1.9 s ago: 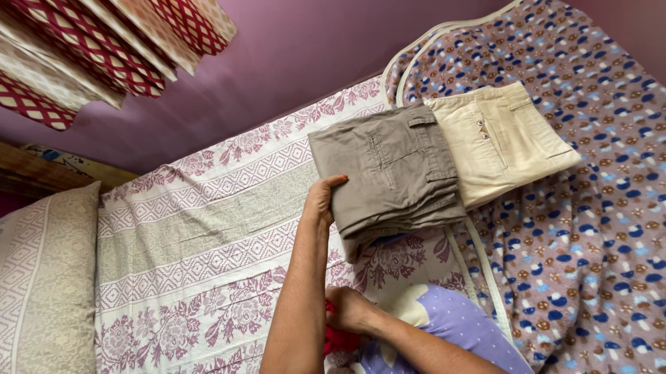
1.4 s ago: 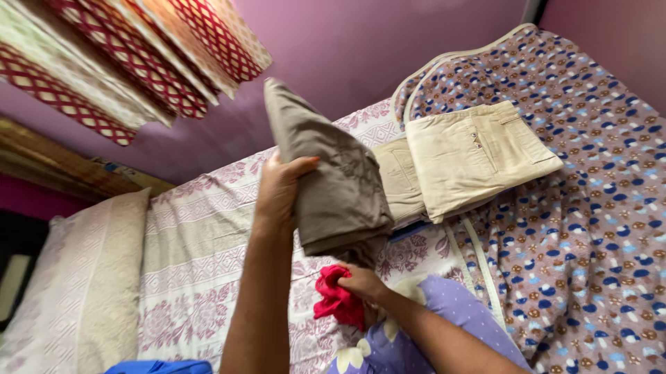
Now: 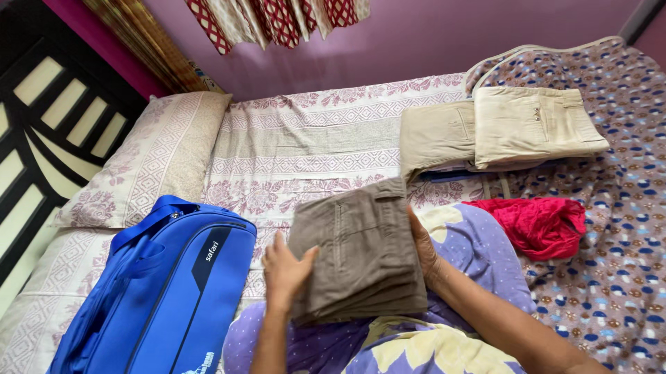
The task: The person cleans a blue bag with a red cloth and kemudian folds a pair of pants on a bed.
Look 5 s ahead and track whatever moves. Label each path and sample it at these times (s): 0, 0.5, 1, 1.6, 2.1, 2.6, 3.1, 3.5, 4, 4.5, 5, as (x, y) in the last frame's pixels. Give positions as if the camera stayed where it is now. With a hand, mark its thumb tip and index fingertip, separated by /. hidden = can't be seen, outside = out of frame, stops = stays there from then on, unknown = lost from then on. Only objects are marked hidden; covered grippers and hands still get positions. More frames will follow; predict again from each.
gray-brown pants: (356, 251) (349, 260) (330, 256) (330, 248) (352, 262) (338, 208) stops
blue duffel bag: (161, 293) (161, 293) (161, 293) (161, 293) (161, 293) (161, 293) (200, 343) (164, 357) (161, 315) stops
left hand: (322, 244)/(291, 228) (355, 269)/(317, 226) (278, 259)/(292, 251) (216, 283)/(208, 274) (222, 295)/(222, 282) (216, 274)/(179, 260) (174, 301)/(148, 302) (134, 324)/(105, 333) (278, 243)/(273, 244) (306, 233)/(286, 223) (305, 233)/(285, 222)
right hand: (403, 213)/(371, 215) (362, 234)/(338, 247) (359, 217)/(335, 228) (423, 175)/(395, 184) (448, 186)/(424, 194) (408, 174)/(408, 172) (390, 205)/(390, 199) (385, 190)/(383, 186) (376, 216)/(373, 206) (315, 230)/(311, 218) (367, 182)/(368, 169)

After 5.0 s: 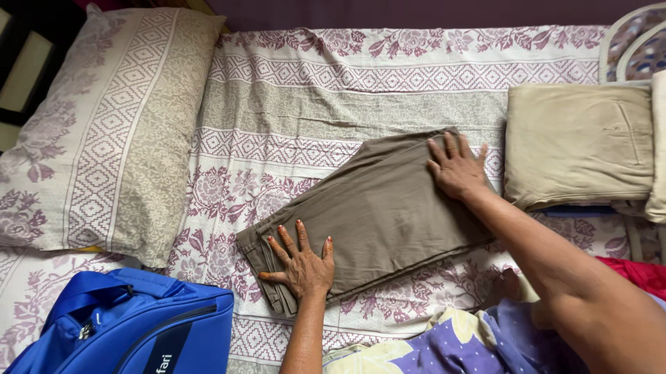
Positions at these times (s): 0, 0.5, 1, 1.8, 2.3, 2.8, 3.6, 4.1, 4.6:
left hand: (329, 239)/(299, 220) (408, 219)/(382, 197) (345, 213)/(321, 193) (314, 251)/(288, 232) (312, 248)/(287, 228) (309, 248)/(283, 230) (393, 222)/(371, 199) (309, 235)/(283, 220) (339, 260)/(316, 233)
right hand: (421, 164)/(423, 141) (413, 214)/(407, 190) (416, 216)/(409, 192) (350, 211)/(342, 187) (408, 208)/(410, 179) (418, 230)/(410, 207) (419, 221)/(414, 197) (425, 229)/(417, 206) (403, 227)/(398, 204)

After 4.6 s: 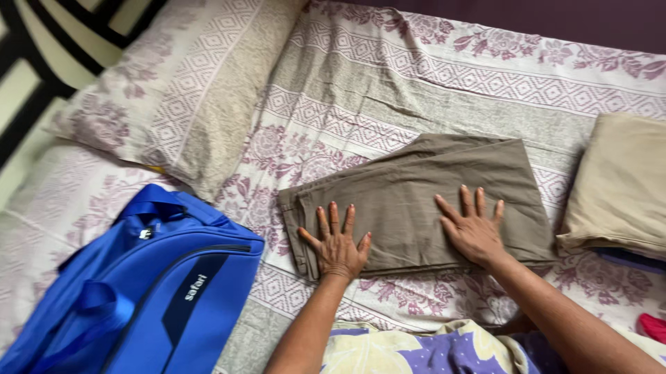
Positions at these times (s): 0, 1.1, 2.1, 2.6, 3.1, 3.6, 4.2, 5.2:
left hand: (368, 233)/(350, 203) (354, 232)/(337, 203) (398, 215)/(379, 187) (438, 159)/(423, 130) (377, 217)/(358, 187) (356, 208)/(332, 184) (342, 224)/(316, 203) (334, 220)/(311, 201)
right hand: (438, 217)/(438, 193) (434, 206)/(433, 181) (448, 214)/(452, 187) (448, 215)/(453, 187) (450, 225)/(455, 198) (447, 223)/(451, 197) (410, 179)/(416, 151) (478, 142)/(486, 119)

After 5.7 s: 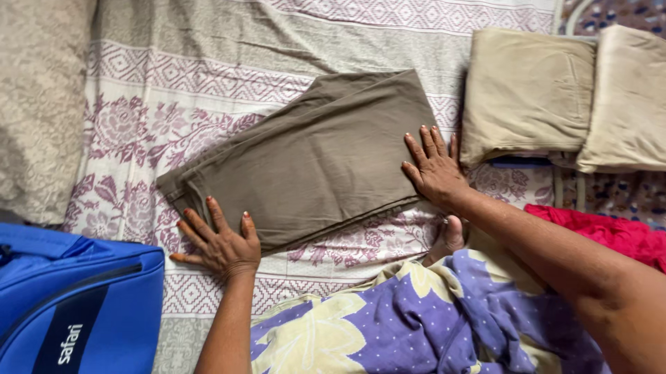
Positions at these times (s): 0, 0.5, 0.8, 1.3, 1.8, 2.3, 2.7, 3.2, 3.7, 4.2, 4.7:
left hand: (246, 214)/(208, 197) (250, 214)/(212, 195) (249, 215)/(212, 196) (254, 215)/(218, 198) (282, 189)/(251, 165) (322, 135)/(298, 109) (213, 186)/(174, 177) (291, 193)/(264, 167) (246, 207)/(222, 185) (243, 209)/(217, 186) (244, 214)/(217, 191)
right hand: (401, 165)/(406, 134) (317, 135)/(308, 110) (329, 152)/(322, 124) (368, 98)/(372, 72) (357, 183)/(355, 151) (363, 188)/(359, 154) (362, 191)/(357, 157) (363, 189)/(359, 157) (350, 184)/(348, 151) (350, 198)/(340, 173) (315, 171)/(308, 144)

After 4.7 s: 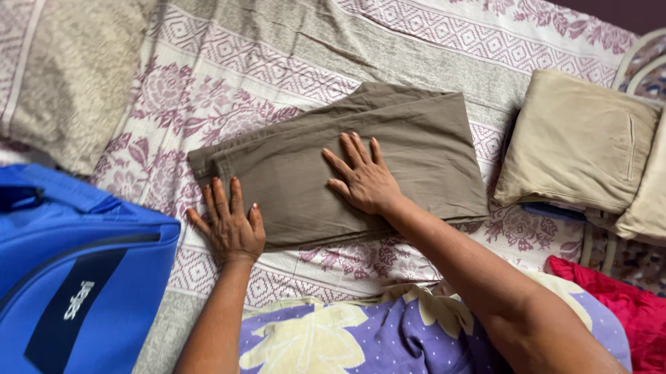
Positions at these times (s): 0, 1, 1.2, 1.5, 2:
left hand: (256, 208)/(232, 179) (248, 205)/(224, 177) (247, 206)/(225, 177) (249, 205)/(227, 177) (249, 192)/(212, 168)
right hand: (336, 177)/(333, 147) (365, 176)/(364, 148) (351, 142)/(351, 115) (422, 121)/(434, 95) (440, 173)/(460, 148)

